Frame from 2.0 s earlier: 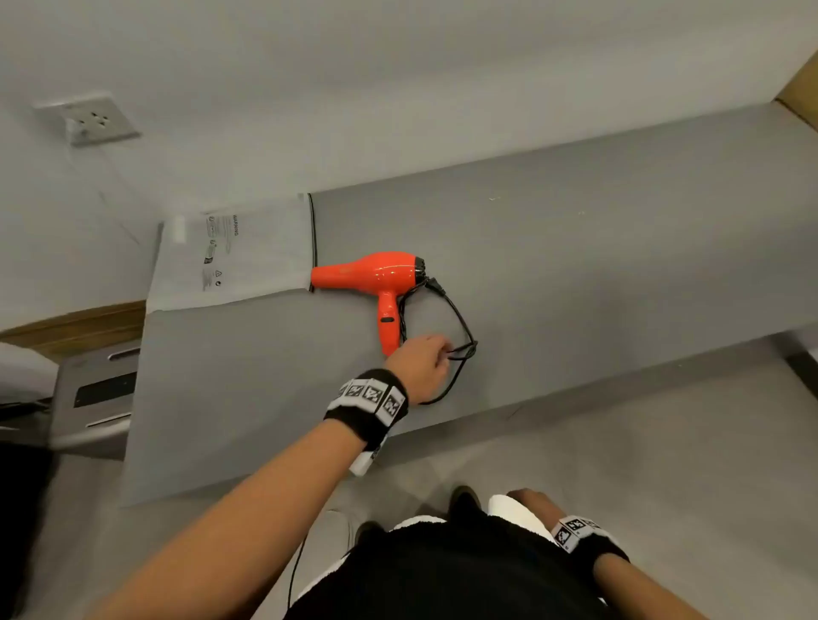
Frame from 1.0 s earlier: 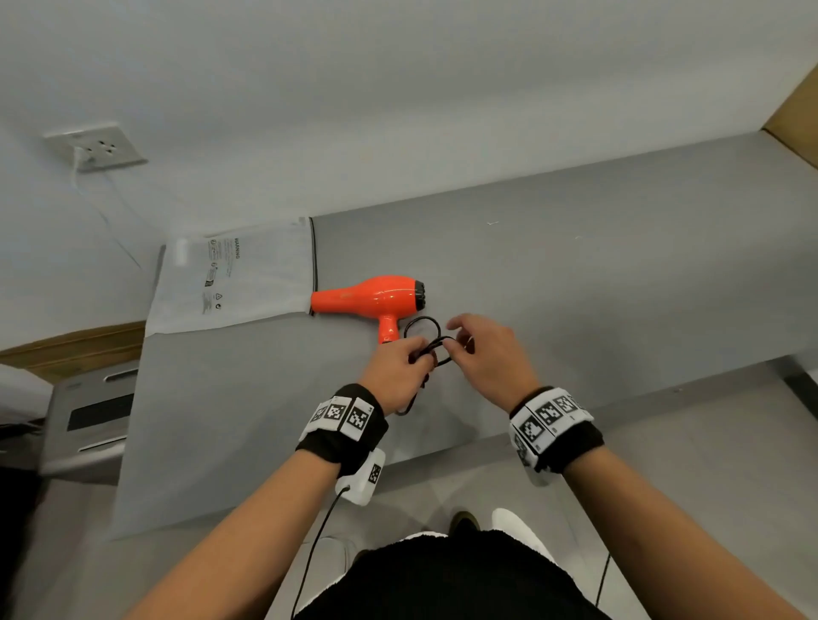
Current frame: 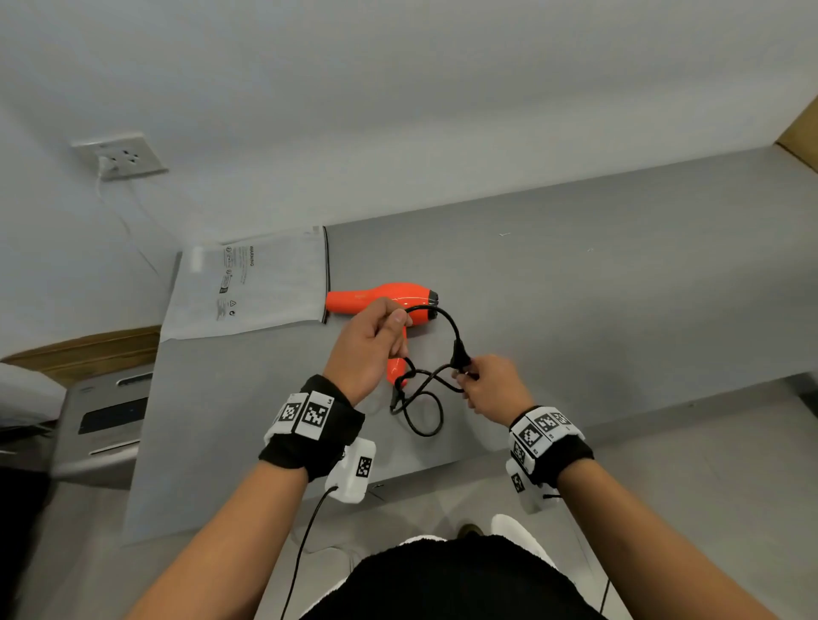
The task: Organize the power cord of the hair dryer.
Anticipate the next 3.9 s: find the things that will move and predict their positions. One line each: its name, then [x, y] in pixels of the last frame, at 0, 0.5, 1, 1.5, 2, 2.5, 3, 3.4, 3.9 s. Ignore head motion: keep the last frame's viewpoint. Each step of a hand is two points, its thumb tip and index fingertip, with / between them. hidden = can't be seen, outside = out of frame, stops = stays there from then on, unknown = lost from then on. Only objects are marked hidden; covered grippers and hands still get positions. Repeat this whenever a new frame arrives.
orange hair dryer: [401, 299] [401, 299] [401, 299] [401, 299] [401, 299] [395, 304] [385, 315] [378, 313] [380, 319]
black power cord: [429, 375] [427, 365] [427, 373] [436, 336] [424, 376] [416, 398] [411, 362] [391, 365] [425, 304]
left hand: [396, 313]/[403, 330] [403, 322]/[414, 336] [423, 348]/[427, 352] [392, 378]/[411, 382] [397, 373]/[412, 373] [362, 357]/[369, 354] [342, 412]/[349, 401] [372, 334]/[374, 362] [325, 427]/[331, 454]
right hand: [461, 377]/[454, 380] [441, 317]/[429, 309] [424, 326]/[426, 342] [509, 279]/[503, 282] [456, 362]/[426, 345] [412, 423]/[379, 409] [429, 364]/[404, 356] [421, 333]/[417, 351] [494, 240]/[491, 266]

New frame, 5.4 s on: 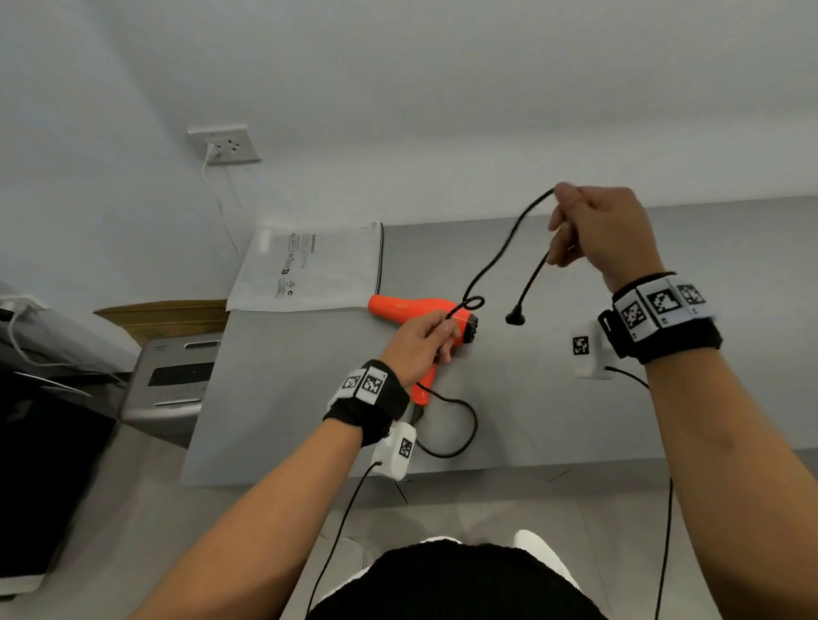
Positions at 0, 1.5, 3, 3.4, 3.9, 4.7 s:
orange hair dryer: [429, 313] [441, 314] [429, 358] [427, 374] [421, 380] [427, 375]
black power cord: [470, 300] [486, 347] [456, 240] [432, 307] [442, 303] [433, 287]
left hand: [447, 325]/[456, 339] [409, 263]/[425, 281] [429, 242]/[449, 266] [435, 248]/[448, 230] [447, 255]/[463, 239] [450, 257]/[468, 241]
right hand: [559, 185]/[549, 231] [521, 273]/[510, 248] [485, 276]/[486, 298] [434, 328]/[438, 337] [447, 306]/[450, 309] [442, 302]/[435, 302]

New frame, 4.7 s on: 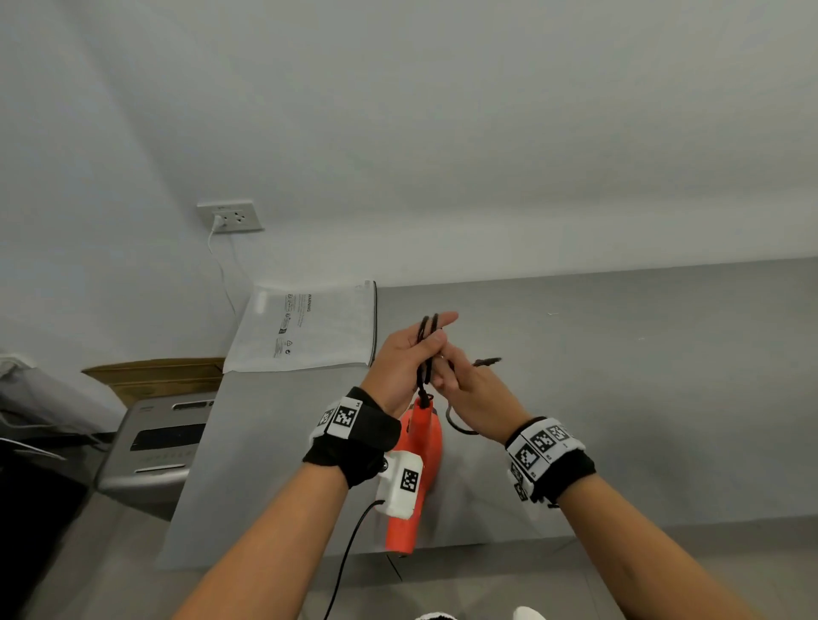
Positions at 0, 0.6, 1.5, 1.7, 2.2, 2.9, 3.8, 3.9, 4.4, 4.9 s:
orange hair dryer: [422, 447] [428, 456] [431, 460] [429, 460] [431, 456] [432, 464] [430, 462] [428, 458] stops
black power cord: [427, 358] [452, 365] [437, 359] [444, 355] [452, 348] [456, 361] [446, 359] [441, 359] [438, 356] [441, 347]
left hand: [442, 331]/[459, 315] [462, 331]/[463, 351] [455, 341]/[441, 371] [448, 330]/[440, 375] [447, 336]/[438, 377] [447, 328]/[453, 374] [422, 333]/[421, 367] [412, 330]/[410, 362] [408, 324]/[406, 356] [417, 326]/[415, 359]
right hand: [435, 372]/[429, 371] [454, 366]/[490, 357] [453, 367]/[420, 336] [452, 344]/[453, 350] [438, 357]/[447, 373] [459, 363]/[445, 336] [450, 365]/[461, 384] [461, 401]/[466, 420] [474, 432]/[484, 450] [451, 358]/[445, 355]

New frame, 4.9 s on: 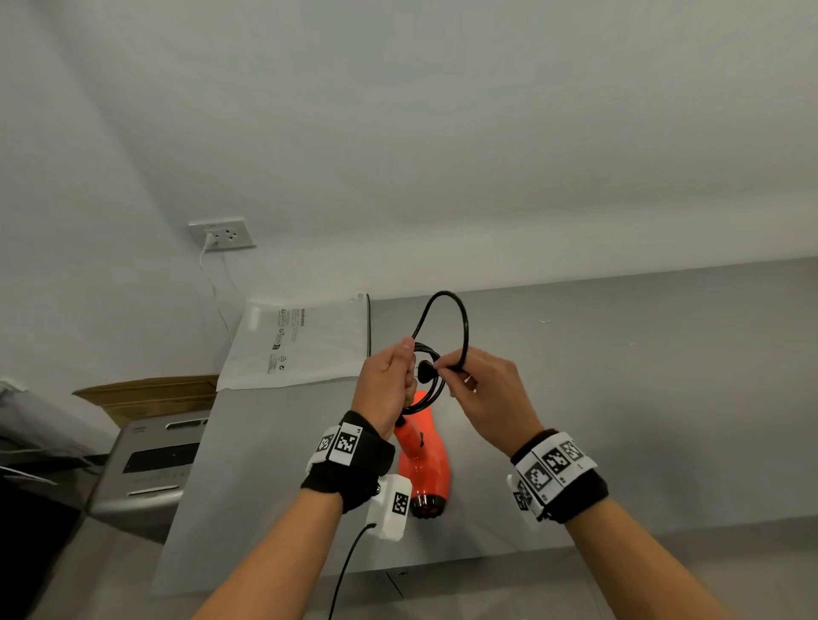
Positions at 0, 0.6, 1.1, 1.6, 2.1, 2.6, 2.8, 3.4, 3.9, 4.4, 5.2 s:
orange hair dryer: [426, 467] [426, 471] [421, 467] [423, 468] [424, 468] [429, 469] [431, 471] [427, 451] [437, 455] [439, 458] [409, 459]
black power cord: [432, 360] [431, 371] [418, 374] [417, 374] [420, 370] [428, 366] [429, 371] [399, 370] [432, 371] [439, 365] [434, 378]
left hand: [408, 340]/[407, 373] [403, 342]/[398, 376] [393, 340]/[389, 371] [400, 339]/[400, 372] [406, 343]/[414, 374] [404, 338]/[415, 366] [404, 340]/[415, 366] [366, 329]/[381, 351] [402, 328]/[415, 352] [423, 335]/[431, 369] [390, 380]/[397, 355]
right hand: [443, 370]/[436, 368] [438, 411]/[438, 417] [503, 384]/[495, 402] [426, 389]/[423, 391] [426, 384]/[424, 384] [422, 398]/[429, 391] [414, 410]/[417, 370] [459, 492]/[464, 485] [448, 431]/[449, 425] [436, 392]/[441, 399] [453, 354]/[452, 358]

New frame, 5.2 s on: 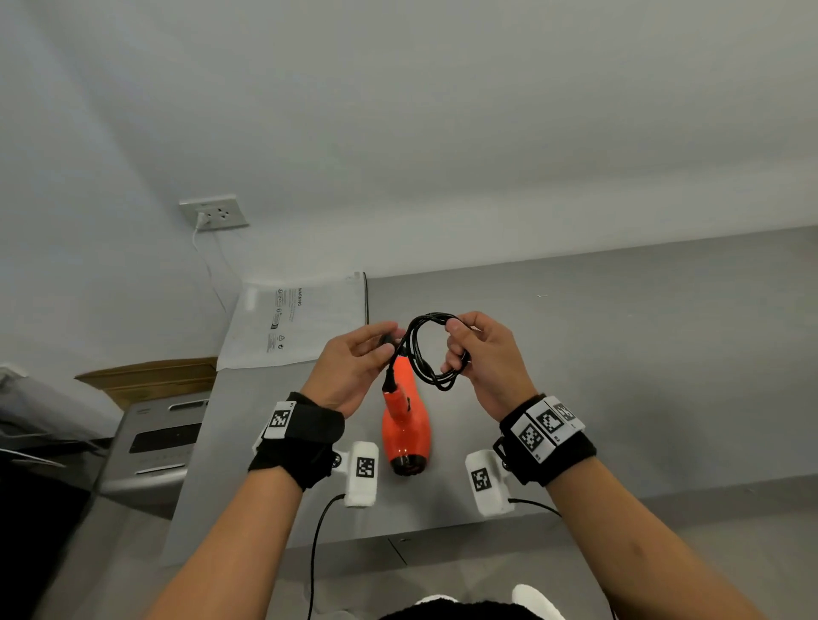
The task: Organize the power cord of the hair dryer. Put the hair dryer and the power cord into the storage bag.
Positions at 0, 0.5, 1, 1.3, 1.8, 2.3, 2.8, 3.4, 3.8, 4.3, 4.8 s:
orange hair dryer: [408, 428] [414, 419] [423, 423] [427, 423] [431, 421] [434, 424] [449, 427] [467, 402] [414, 404] [407, 418] [410, 430]
black power cord: [432, 349] [436, 329] [436, 327] [434, 327] [436, 325] [437, 328] [492, 334] [531, 338] [531, 395] [505, 415] [505, 403]
left hand: [388, 352]/[394, 327] [360, 329]/[354, 310] [423, 316]/[439, 322] [433, 323]/[435, 314] [415, 316]/[417, 293] [416, 317]/[424, 291] [462, 372]/[468, 306] [473, 432]/[466, 389] [431, 449]/[424, 402] [432, 459]/[422, 414] unknown
right hand: [450, 325]/[449, 329] [467, 316]/[466, 319] [450, 300]/[445, 305] [450, 304]/[448, 310] [450, 312]/[455, 320] [454, 321]/[445, 317] [489, 335]/[474, 333] [550, 336]/[531, 333] [550, 398]/[535, 397] [520, 415]/[521, 417] unknown

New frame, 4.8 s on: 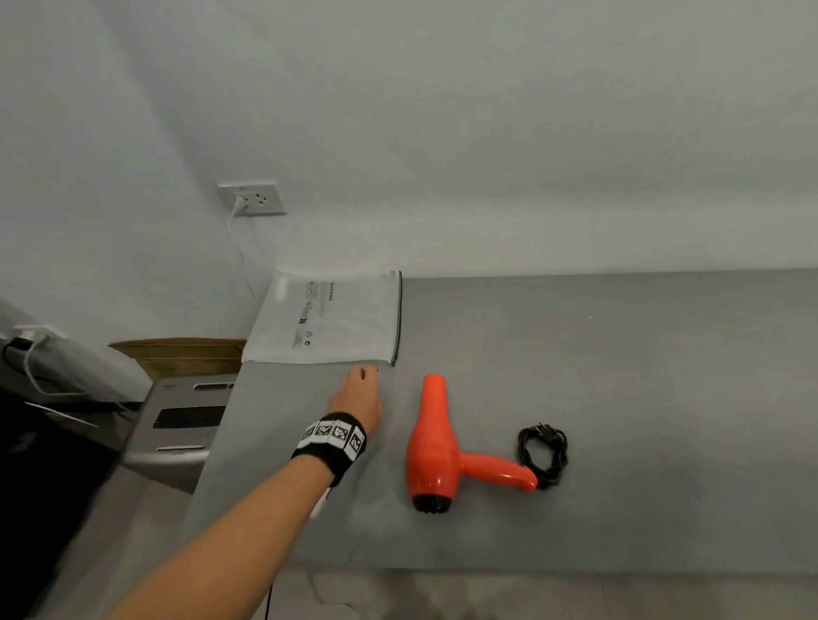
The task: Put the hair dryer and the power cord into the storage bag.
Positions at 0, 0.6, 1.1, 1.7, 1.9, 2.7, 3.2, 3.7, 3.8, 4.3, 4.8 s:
translucent white zip storage bag: [327, 318] hidden hidden [422, 382] [452, 381] [428, 391] [428, 397] [411, 419] [412, 419] [411, 416] [384, 406]

